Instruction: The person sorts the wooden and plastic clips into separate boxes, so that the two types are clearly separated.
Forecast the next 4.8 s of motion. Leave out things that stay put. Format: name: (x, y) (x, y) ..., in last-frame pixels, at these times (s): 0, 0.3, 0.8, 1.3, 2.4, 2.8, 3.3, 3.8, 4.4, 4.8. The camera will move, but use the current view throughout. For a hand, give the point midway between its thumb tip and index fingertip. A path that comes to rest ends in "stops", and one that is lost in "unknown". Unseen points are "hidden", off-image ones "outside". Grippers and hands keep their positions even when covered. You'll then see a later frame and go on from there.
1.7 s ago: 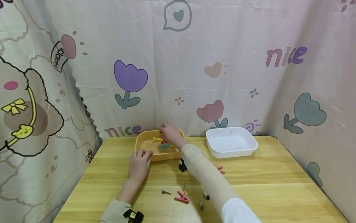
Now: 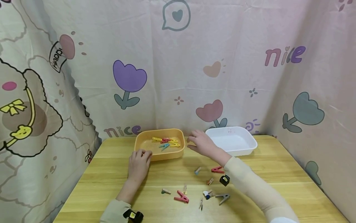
red plastic clothespin: (217, 170) (217, 170) (217, 170) (217, 170) (217, 170) (216, 170) (214, 168) (208, 164) (195, 158) (188, 154)
right hand: (184, 146) (193, 149) (206, 157) (215, 168) (221, 175) (220, 174) (216, 171) (210, 167) (198, 162) (190, 157)

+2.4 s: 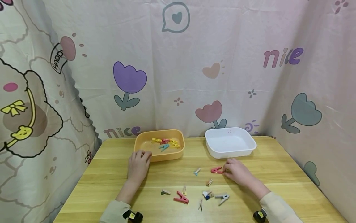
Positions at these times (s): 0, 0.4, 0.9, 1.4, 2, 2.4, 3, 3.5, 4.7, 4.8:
red plastic clothespin: (217, 170) (216, 170) (213, 168) (207, 164) (195, 159) (188, 155) (178, 147) (171, 142) (156, 141) (155, 141)
right hand: (220, 175) (219, 174) (216, 172) (210, 168) (198, 162) (190, 158) (180, 149) (173, 144) (156, 142) (156, 142)

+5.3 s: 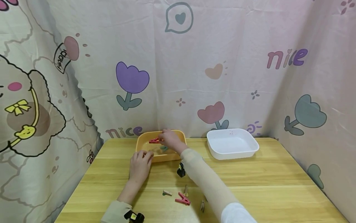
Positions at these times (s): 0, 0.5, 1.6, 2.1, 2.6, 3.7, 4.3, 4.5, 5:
right hand: (155, 143) (157, 141) (171, 143) (183, 146) (195, 151) (221, 178) (227, 195) (228, 198) (227, 201)

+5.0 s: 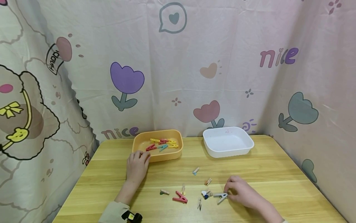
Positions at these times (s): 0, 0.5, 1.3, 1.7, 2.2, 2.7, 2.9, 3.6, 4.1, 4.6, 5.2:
gray-blue plastic clothespin: (221, 197) (216, 191) (204, 177) (198, 168) (191, 158) (183, 150) (179, 148) (165, 139) (155, 133) (148, 133) (146, 133)
right hand: (223, 198) (219, 192) (207, 178) (201, 169) (193, 159) (185, 152) (181, 149) (167, 141) (156, 135) (148, 134) (146, 134)

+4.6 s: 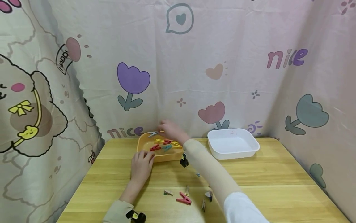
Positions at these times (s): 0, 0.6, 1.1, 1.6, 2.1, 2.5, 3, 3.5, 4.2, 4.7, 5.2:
gray-blue plastic clothespin: (153, 133) (150, 133) (151, 143) stops
right hand: (153, 134) (151, 134) (151, 132) (153, 133) (159, 137) (165, 143) (176, 152) (182, 163) (180, 191) (183, 205) (185, 207)

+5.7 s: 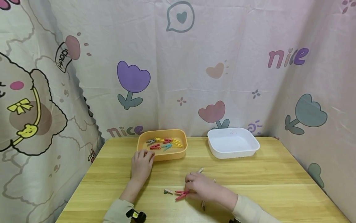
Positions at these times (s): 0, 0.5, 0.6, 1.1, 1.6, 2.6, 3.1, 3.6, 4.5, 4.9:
red plastic clothespin: (182, 195) (181, 180) (181, 175) (180, 157) (178, 145) (172, 140) (173, 140) (173, 149) stops
right hand: (182, 197) (182, 182) (182, 178) (182, 159) (178, 147) (175, 141) (174, 143) (172, 140) (186, 137) (198, 136)

